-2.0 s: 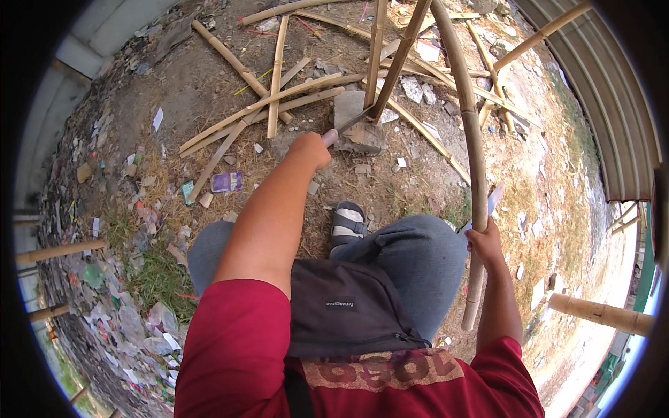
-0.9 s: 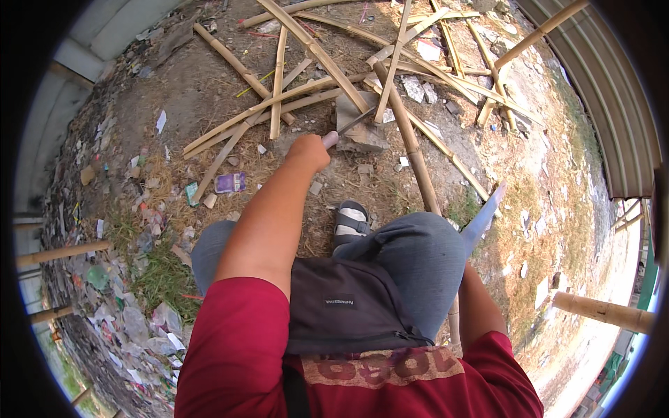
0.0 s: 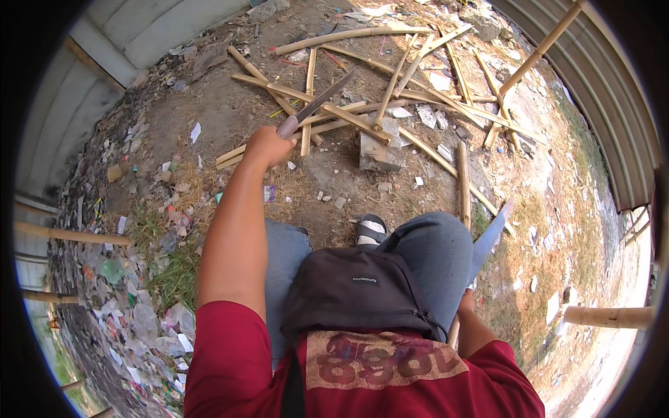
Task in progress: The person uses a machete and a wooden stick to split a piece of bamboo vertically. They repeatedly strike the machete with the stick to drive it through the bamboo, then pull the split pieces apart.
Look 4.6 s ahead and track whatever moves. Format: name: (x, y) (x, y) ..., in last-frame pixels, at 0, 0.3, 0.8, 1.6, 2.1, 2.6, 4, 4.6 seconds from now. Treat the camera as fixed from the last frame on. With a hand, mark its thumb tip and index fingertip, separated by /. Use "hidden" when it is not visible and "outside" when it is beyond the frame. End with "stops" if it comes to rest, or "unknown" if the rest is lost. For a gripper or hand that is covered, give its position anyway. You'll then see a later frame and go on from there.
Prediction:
machete: (317, 103) (283, 91) (272, 93) (243, 87) (236, 95) (238, 93) (256, 87) (253, 71)
round wooden stick: (465, 214) (466, 197) (460, 176) stops
split bamboo strip: (395, 76) (395, 76) (395, 76) (395, 76) (395, 76) (395, 76) (395, 78) (376, 54)
left hand: (294, 142)/(281, 140) (275, 138)/(264, 140) (272, 138)/(260, 143) (246, 137)/(237, 145) (240, 142)/(231, 151) (244, 141)/(235, 149) (254, 131)/(246, 143) (251, 124)/(242, 137)
right hand: (452, 292)/(463, 291) (445, 286)/(453, 285) (464, 279)/(464, 276) (463, 252)/(460, 246) (446, 257)/(445, 254) (497, 265)/(496, 258) (386, 134)/(378, 122) (374, 39)/(369, 28)

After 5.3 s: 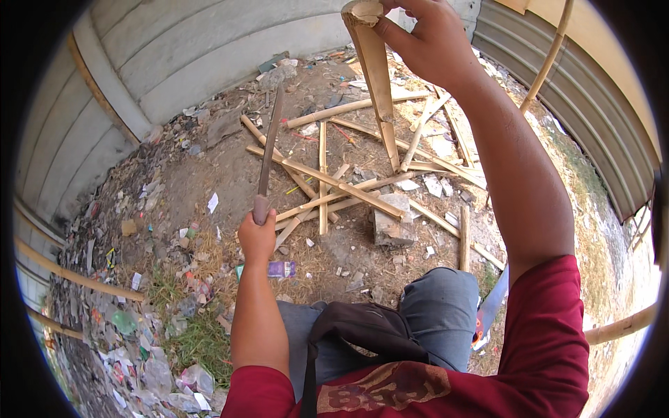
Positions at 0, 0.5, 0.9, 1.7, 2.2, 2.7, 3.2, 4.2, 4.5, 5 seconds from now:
machete: (270, 148) (269, 148) (112, 211) (264, 145) (261, 156) (260, 161) (256, 126) outside outside outside
split bamboo strip: (378, 84) (366, 88) (200, 158) (308, 176) stops
long curved bamboo half: (406, 146) (406, 146) (406, 146) (406, 146) (406, 146) (423, 147) (451, 68) outside outside outside
left hand: (274, 209)/(264, 220) (272, 208)/(263, 219) (170, 218)/(172, 227) (271, 199)/(266, 207) (271, 206)/(265, 213) (272, 208)/(264, 215) (268, 178)/(262, 187) (324, 15)/(304, 39) (353, 12)/(332, 33) (347, 11)/(325, 29)
right hand: (383, 22)/(385, 14) (352, 18)/(358, 17) (240, 139)/(235, 116) (465, 213)/(466, 216) (484, 186)/(483, 193) (493, 173)/(499, 174) (508, 57)/(515, 52) outside outside (396, 17)/outside

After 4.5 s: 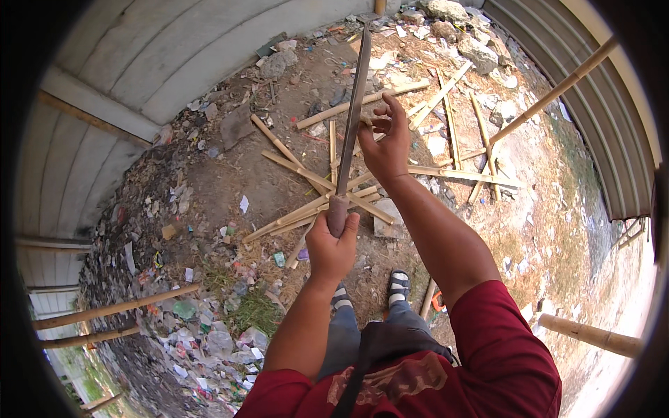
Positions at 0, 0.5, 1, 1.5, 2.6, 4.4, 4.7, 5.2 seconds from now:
machete: (352, 123) (354, 116) (310, 87) (304, 128) (305, 82) (361, 97) (365, 96) (362, 102)
round wooden stick: (429, 296) (429, 296) (429, 296) (429, 296) (448, 269) (480, 74) (517, 45) (527, 45)
long curved bamboo half: (365, 127) (365, 138) (313, 126) (293, 106) (301, 125) (368, 134) stops
left hand: (356, 214)/(344, 221) (353, 202)/(339, 210) (303, 182)/(294, 198) (296, 166)/(291, 179) (298, 173)/(288, 195) (376, 173)/(362, 184) (381, 176)/(368, 186) (377, 183)/(363, 189)
right hand: (360, 127)/(383, 97) (391, 150)/(412, 120) (442, 289)/(449, 290) (445, 297)/(452, 303) (439, 303)/(447, 303) (533, 149)/(532, 131) (541, 127)/(540, 111) (554, 108)/(550, 92)

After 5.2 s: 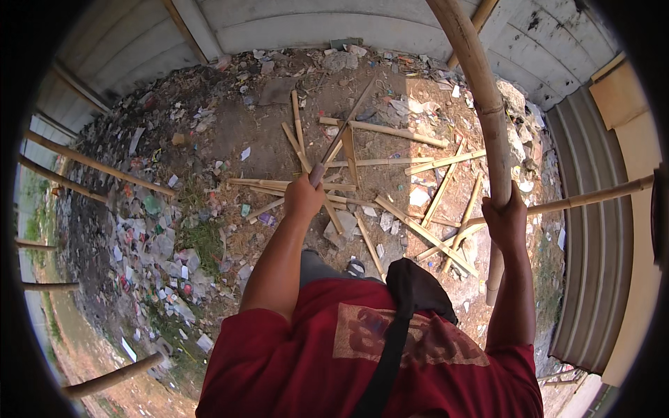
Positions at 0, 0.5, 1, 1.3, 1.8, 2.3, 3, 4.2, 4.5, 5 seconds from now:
machete: (344, 126) (344, 136) (344, 142) (346, 138) (346, 132) (350, 132) (352, 134) (354, 136) (349, 140) (359, 133)
round wooden stick: (495, 141) (468, 134) (425, 164) (487, 145) (419, 172) (481, 143) (456, 141) (513, 128) (414, 171) (508, 148)
long curved bamboo half: (350, 155) (350, 157) (353, 153) (355, 148) (356, 143) (360, 142) (359, 142) (358, 131) (356, 131) (366, 123)
left hand: (320, 184)/(311, 183) (323, 188)/(314, 190) (327, 186)/(317, 186) (334, 179)/(320, 180) (333, 167)/(319, 165) (329, 162)/(319, 164) (329, 167)/(324, 167) (329, 164)/(324, 161) (327, 165)/(323, 161) (334, 156)/(329, 153)
right hand: (484, 200)/(494, 188) (477, 204)/(485, 188) (449, 219)/(455, 209) (471, 190)/(479, 179) (439, 226)/(445, 215) (465, 192)/(471, 186) (451, 193)/(457, 186) (469, 167)/(475, 161) (429, 210)/(436, 203) (467, 177)/(476, 169)

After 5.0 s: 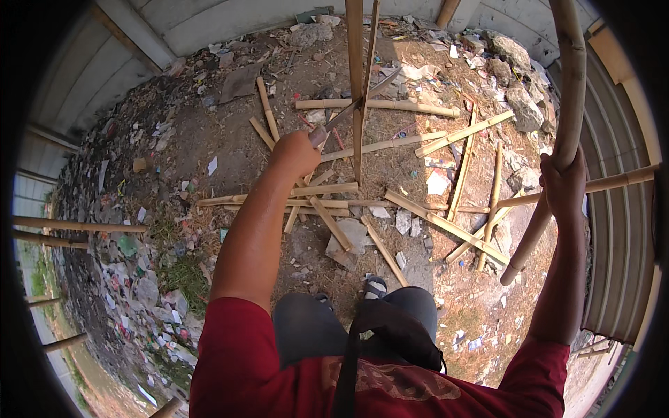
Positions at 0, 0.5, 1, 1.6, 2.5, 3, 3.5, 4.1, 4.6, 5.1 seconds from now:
machete: (350, 108) (351, 116) (361, 118) (367, 127) (362, 136) (368, 130) (367, 143) (368, 145) (363, 145) (360, 149)
round wooden stick: (572, 110) (453, 146) (541, 181) (571, 198) (441, 173) (572, 205) (442, 178) (435, 179) (514, 190) (433, 176)
long curved bamboo half: (359, 89) (361, 111) (367, 120) (374, 120) (374, 100) (375, 108) (380, 110) (381, 117) (372, 120) (370, 115)
left hand: (315, 151)/(307, 147) (318, 143)/(308, 136) (322, 147)/(315, 140) (330, 150)/(321, 149) (338, 166)/(323, 160) (336, 164)/(323, 156) (334, 173)/(327, 168) (334, 170)/(328, 165) (330, 174)/(325, 169) (332, 177)/(326, 171)
right hand: (540, 160)/(550, 146) (476, 205)/(485, 182) (508, 204)/(522, 186) (541, 204)/(554, 190) (461, 238)/(467, 223) (543, 207)/(558, 191) (467, 236)/(470, 222) (455, 229)/(464, 212) (490, 213)/(499, 200) (451, 226)/(455, 213)

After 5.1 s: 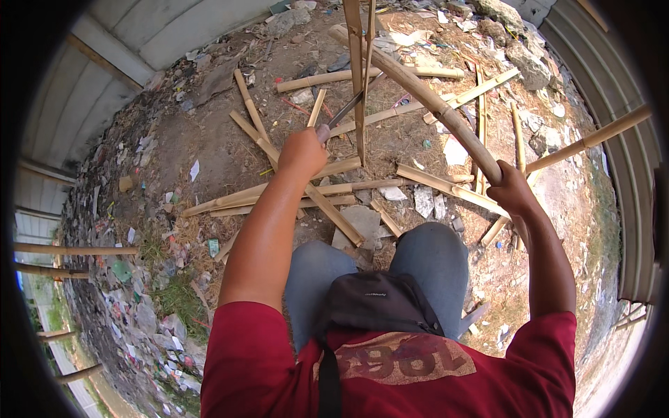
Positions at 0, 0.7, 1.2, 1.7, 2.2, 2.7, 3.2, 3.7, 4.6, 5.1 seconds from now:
machete: (352, 103) (351, 111) (357, 106) (355, 114) (359, 115) (354, 115) (363, 105) (363, 114) (357, 115) (363, 120)
round wooden stick: (456, 125) (441, 145) (575, 106) (436, 142) (449, 146) (458, 146) (477, 140) (448, 150) (444, 137) (441, 157)
long curved bamboo half: (358, 57) (358, 67) (361, 69) (359, 58) (366, 31) (349, 33) (354, 32) (371, 49) (364, 62) (377, 72)
left hand: (322, 145)/(313, 140) (325, 149)/(316, 144) (326, 150)/(319, 147) (325, 157)/(319, 151) (333, 152)/(324, 147) (331, 154)/(319, 148) (340, 145)/(325, 146) (339, 145)/(328, 144) (333, 148)/(323, 145) (342, 148)/(333, 146)
right hand: (492, 189)/(494, 172) (468, 204)/(471, 187) (543, 133)/(550, 125) (466, 206)/(469, 191) (471, 211)/(479, 197) (480, 222)/(491, 210) (497, 224)/(506, 209) (474, 198)/(479, 183) (474, 195)/(476, 184) (461, 198)/(465, 184)

